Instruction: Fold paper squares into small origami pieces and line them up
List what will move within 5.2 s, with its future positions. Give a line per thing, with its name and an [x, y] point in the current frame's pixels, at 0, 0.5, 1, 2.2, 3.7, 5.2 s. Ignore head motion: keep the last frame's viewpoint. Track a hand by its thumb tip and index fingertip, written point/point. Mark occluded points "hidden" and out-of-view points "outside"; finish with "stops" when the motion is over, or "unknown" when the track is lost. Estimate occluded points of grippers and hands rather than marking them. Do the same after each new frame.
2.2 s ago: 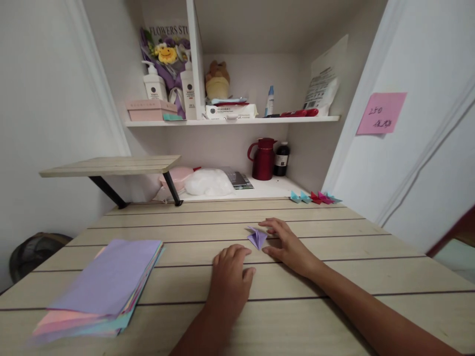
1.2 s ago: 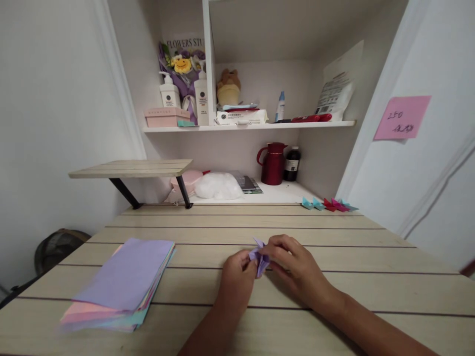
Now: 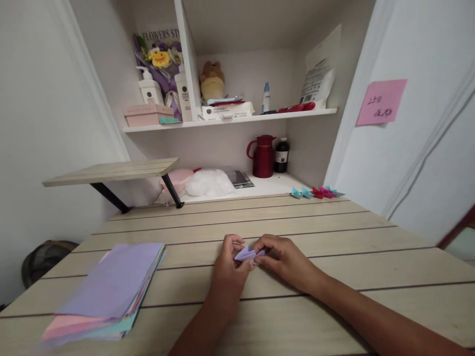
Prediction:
left hand: [252, 263]/[245, 247] [253, 257]/[244, 253] [254, 259]/[246, 253] [251, 258]/[252, 259] [249, 246]/[257, 246] [247, 248]/[247, 243]
right hand: [257, 258]/[255, 259] [256, 253]/[263, 244] [256, 254]/[253, 258] [259, 258]/[261, 262] [257, 251]/[245, 241] [258, 256]/[250, 243]

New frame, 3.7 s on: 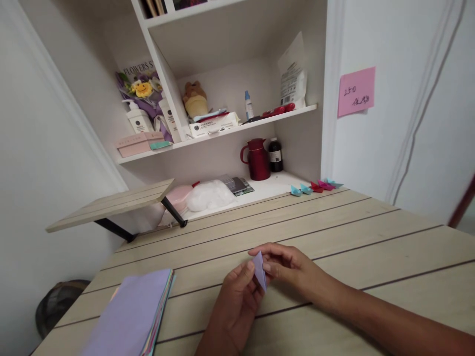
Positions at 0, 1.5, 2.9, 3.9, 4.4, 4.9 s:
left hand: [255, 261]/[263, 259] [254, 263]/[253, 257] [256, 261]/[255, 260] [257, 269]/[260, 273] [258, 270]/[258, 262] [254, 269]/[259, 271]
right hand: [263, 266]/[250, 256] [266, 269]/[255, 256] [258, 270]/[262, 285] [264, 264]/[262, 264] [263, 262]/[264, 268] [265, 265]/[261, 267]

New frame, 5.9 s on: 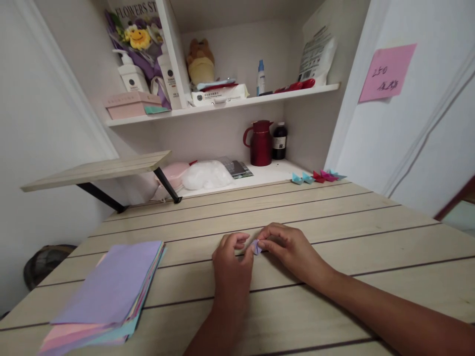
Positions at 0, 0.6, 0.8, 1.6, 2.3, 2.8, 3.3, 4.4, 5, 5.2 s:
left hand: [250, 247]/[251, 241] [251, 248]/[256, 250] [251, 250]/[255, 252] [246, 249]/[251, 251] [249, 252]/[256, 255] [247, 254]/[256, 254] [252, 253]/[251, 248] [251, 259]/[253, 247] [246, 263]/[259, 250] [249, 264]/[262, 251]
right hand: [260, 242]/[260, 248] [261, 244]/[258, 248] [261, 245]/[259, 250] [260, 241]/[261, 245] [265, 252]/[263, 249] [270, 252]/[262, 252] [268, 247]/[257, 247] [270, 251]/[262, 253] [273, 252]/[263, 253] [271, 249]/[263, 251]

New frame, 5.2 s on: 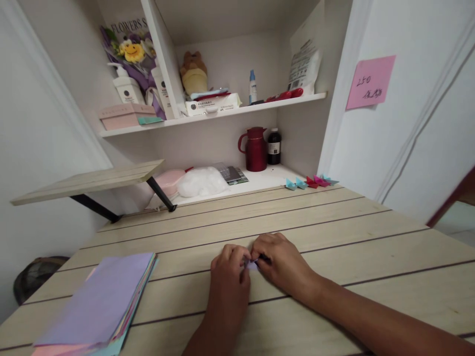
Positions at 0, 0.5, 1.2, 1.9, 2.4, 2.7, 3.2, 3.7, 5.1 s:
small purple folded origami paper: [251, 264] [248, 251] [247, 260] [251, 261] [254, 265] stops
left hand: [241, 276]/[254, 262] [246, 268]/[243, 251] [237, 258]/[237, 245] [236, 260]/[248, 250] [240, 269]/[253, 260] [239, 270]/[252, 265] [251, 276]/[254, 267] [250, 271]/[256, 267] [248, 273]/[254, 268]
right hand: [263, 259]/[255, 262] [259, 250]/[256, 256] [253, 259]/[252, 263] [255, 258]/[250, 261] [261, 263]/[253, 263] [263, 260]/[252, 263] [261, 260]/[256, 261] [268, 260]/[262, 262] [260, 265]/[255, 264]

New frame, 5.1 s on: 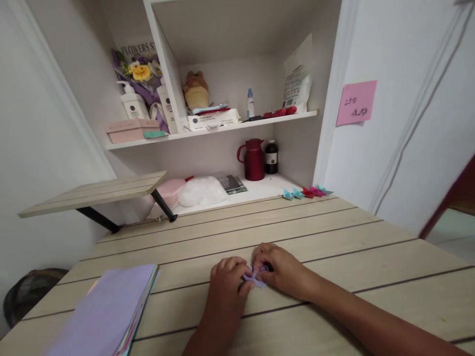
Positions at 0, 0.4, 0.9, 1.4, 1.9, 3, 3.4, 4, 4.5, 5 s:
small purple folded origami paper: [255, 278] [255, 277] [252, 270] [251, 263] [250, 263] [243, 263] [245, 267] [244, 269] [248, 266] [247, 264]
left hand: [249, 285]/[255, 279] [253, 286]/[255, 281] [244, 277]/[249, 279] [243, 271]/[245, 276] [242, 266]/[237, 264] [242, 271]/[243, 272] [244, 272]/[245, 273] [246, 274]/[248, 271] [246, 270]/[251, 266] [246, 267]/[251, 272]
right hand: [261, 276]/[255, 276] [257, 268]/[258, 276] [260, 274]/[261, 272] [255, 265]/[263, 263] [253, 262]/[259, 252] [257, 263]/[251, 257] [256, 268]/[253, 266] [257, 267]/[249, 273] [253, 265]/[256, 267] [251, 266]/[254, 264]

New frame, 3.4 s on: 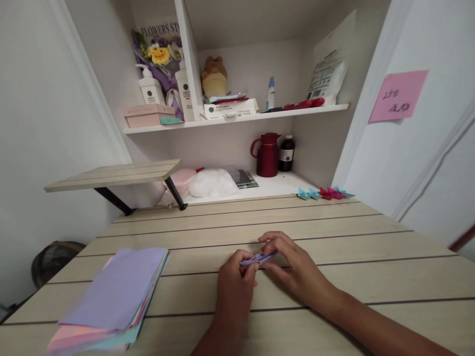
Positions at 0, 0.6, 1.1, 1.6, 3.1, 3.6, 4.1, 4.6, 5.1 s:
left hand: [255, 266]/[256, 266] [256, 267]/[260, 264] [257, 263]/[263, 260] [258, 261]/[262, 266] [260, 264]/[262, 269] [259, 252]/[264, 265] [264, 256]/[269, 277] [258, 253]/[264, 269] [257, 251]/[266, 260]
right hand: [268, 262]/[266, 260] [269, 262]/[261, 267] [265, 260]/[268, 262] [263, 260]/[266, 259] [261, 258]/[268, 266] [271, 243]/[262, 272] [262, 255]/[265, 275] [266, 255]/[262, 282] [265, 265]/[264, 276]

